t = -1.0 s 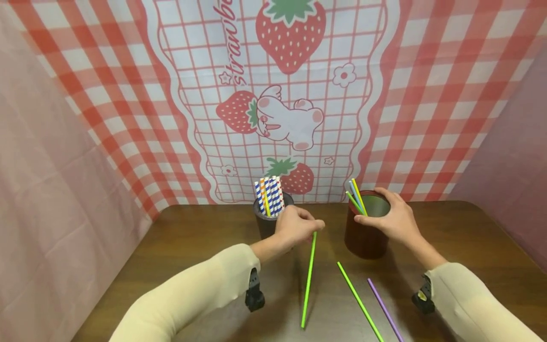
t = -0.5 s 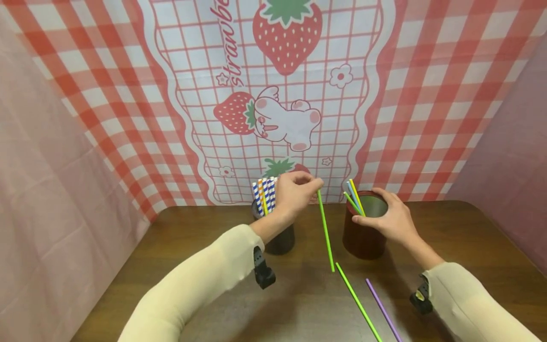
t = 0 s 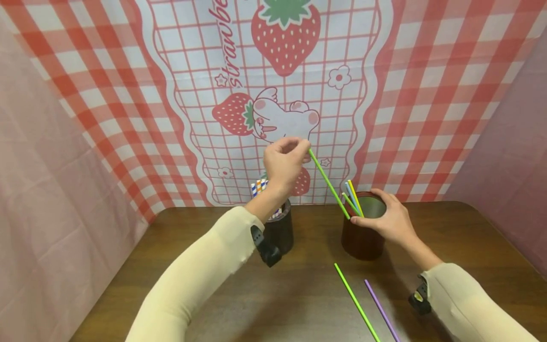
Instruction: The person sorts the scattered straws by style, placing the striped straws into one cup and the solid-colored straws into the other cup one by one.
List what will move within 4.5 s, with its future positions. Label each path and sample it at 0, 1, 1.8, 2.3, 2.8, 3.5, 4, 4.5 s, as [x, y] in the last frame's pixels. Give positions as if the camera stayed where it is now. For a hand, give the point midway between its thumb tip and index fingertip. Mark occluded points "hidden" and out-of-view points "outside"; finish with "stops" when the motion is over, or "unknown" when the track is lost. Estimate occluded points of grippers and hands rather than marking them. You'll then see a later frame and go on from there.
green straw: [329, 183] [349, 193] [354, 205] hidden hidden hidden hidden hidden
green straw: [357, 304] [357, 304] [357, 304] [357, 304] [357, 304] [358, 308] [344, 308] [339, 289]
left hand: [313, 145] [335, 162] [348, 194] [343, 230] [342, 263] [341, 266] [341, 265] [334, 236]

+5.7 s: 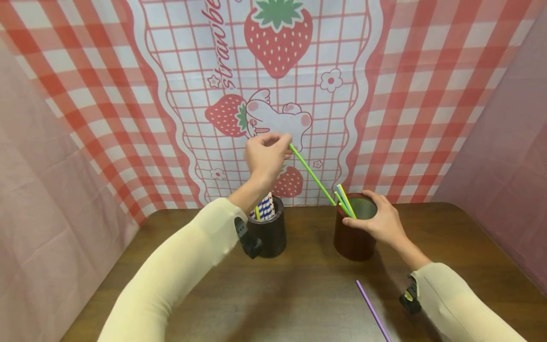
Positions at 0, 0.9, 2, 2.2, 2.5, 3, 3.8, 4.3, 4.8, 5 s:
green straw: [314, 176] [337, 190] [346, 207] hidden hidden hidden hidden hidden hidden hidden
purple straw: [373, 314] [373, 314] [373, 314] [373, 314] [373, 314] [373, 314] [377, 317] [359, 324] [349, 318] [341, 307]
left hand: [295, 139] [322, 159] [341, 199] [342, 202] [341, 219] [356, 267] [361, 281] [363, 284] [356, 275] [348, 258]

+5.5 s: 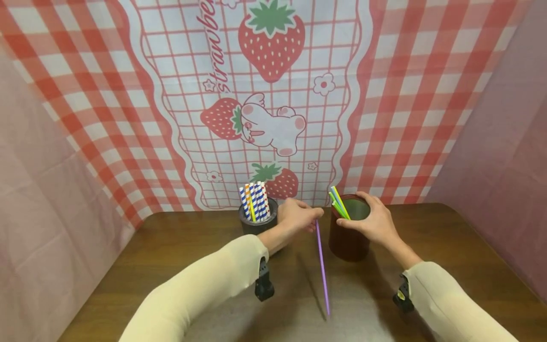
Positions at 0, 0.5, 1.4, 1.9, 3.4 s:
purple straw: [323, 268] [310, 215] [313, 174] [326, 188] [335, 206]
left hand: [325, 214] [307, 173] [292, 138] [310, 157] [330, 197]

